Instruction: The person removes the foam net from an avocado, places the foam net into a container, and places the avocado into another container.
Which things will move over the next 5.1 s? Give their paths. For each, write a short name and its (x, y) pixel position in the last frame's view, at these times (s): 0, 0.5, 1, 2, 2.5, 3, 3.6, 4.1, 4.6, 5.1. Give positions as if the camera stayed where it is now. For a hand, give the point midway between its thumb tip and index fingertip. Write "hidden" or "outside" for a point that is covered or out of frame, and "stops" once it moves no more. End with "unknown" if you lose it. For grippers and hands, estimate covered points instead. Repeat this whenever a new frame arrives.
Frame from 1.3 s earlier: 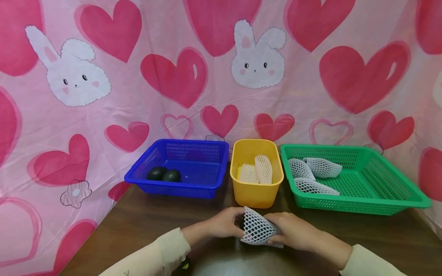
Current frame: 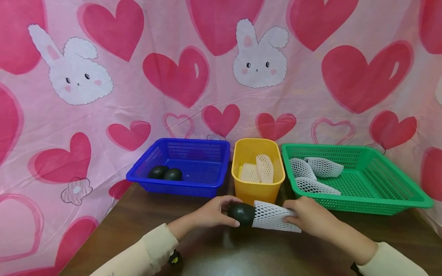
dark green avocado: (242, 214) (238, 212) (237, 212) (235, 212) (234, 212) (233, 211) (233, 210) (233, 210) (232, 207) (225, 198)
white foam net: (275, 217) (285, 202) (277, 173) (257, 153) (251, 158) (250, 159) (246, 164) stops
left hand: (242, 216) (235, 213) (234, 213) (232, 213) (231, 213) (230, 212) (229, 211) (229, 211) (228, 208) (222, 198)
right hand: (283, 222) (296, 209) (285, 182) (260, 159) (253, 161) (251, 163) (247, 168) (247, 171) (252, 168) (251, 160)

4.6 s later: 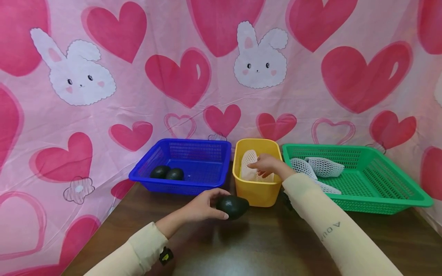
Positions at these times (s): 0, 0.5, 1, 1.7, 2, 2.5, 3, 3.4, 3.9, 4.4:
dark green avocado: (233, 206) (226, 197) (211, 175) (197, 159) (195, 158) (193, 159) (194, 161) (194, 164) (196, 169) (196, 170)
left hand: (229, 207) (223, 198) (209, 177) (194, 161) (192, 160) (192, 161) (193, 163) (192, 165) (192, 170) (192, 171)
right hand: (253, 168) (252, 159) (244, 163) (223, 187) (219, 193) (216, 189) (215, 185) stops

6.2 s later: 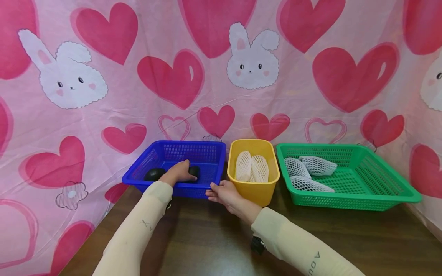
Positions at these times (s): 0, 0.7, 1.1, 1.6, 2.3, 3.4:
left hand: (191, 172) (193, 172) (195, 167) (198, 166) (217, 183) (269, 206)
right hand: (210, 186) (210, 186) (211, 188) (216, 193) (243, 185) (301, 163)

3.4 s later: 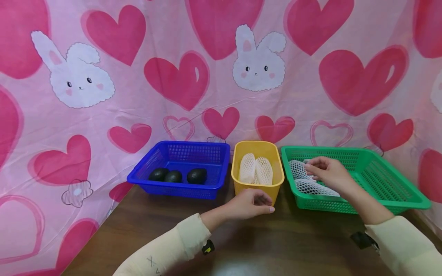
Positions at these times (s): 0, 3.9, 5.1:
dark green avocado: (310, 189) (322, 183) (317, 177)
white foam net: (315, 189) (322, 183) (317, 176)
left hand: (274, 209) (305, 199) (292, 211)
right hand: (307, 166) (324, 183) (315, 180)

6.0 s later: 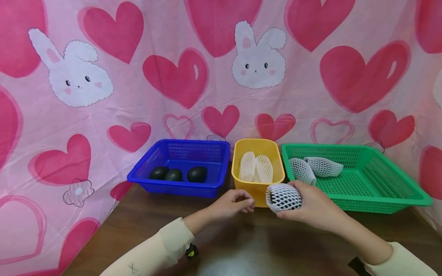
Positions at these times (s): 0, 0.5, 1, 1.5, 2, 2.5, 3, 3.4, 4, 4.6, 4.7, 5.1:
dark green avocado: (288, 199) (271, 213) (261, 220) stops
white foam net: (287, 198) (270, 212) (259, 219) (255, 220) (255, 221) (257, 223) (260, 221) stops
left hand: (254, 205) (243, 208) (239, 217) (238, 223) (240, 223) (242, 222) (244, 219) (247, 215) (253, 220) stops
right hand: (281, 201) (266, 216) (257, 224) (254, 225) (253, 226) (255, 226) (263, 224) (263, 224) (263, 224) (266, 225) (267, 226) (271, 228)

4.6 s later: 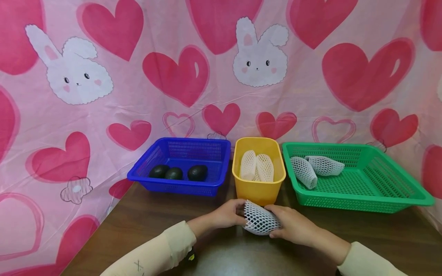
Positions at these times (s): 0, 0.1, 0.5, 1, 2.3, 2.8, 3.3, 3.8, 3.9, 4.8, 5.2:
dark green avocado: (259, 219) (259, 219) (259, 220) (257, 221) (241, 210) (239, 211) (236, 209) stops
white foam net: (262, 219) (262, 219) (263, 220) (264, 221) (284, 199) (277, 169) (261, 159) (255, 168) (253, 171) (253, 174) (252, 175)
left hand: (252, 219) (252, 220) (253, 222) (251, 223) (235, 212) (232, 212) (230, 211) stops
right hand: (266, 225) (268, 225) (272, 227) (274, 227) (297, 206) (288, 178) (272, 165) (264, 170) (263, 173) (261, 181) (260, 182)

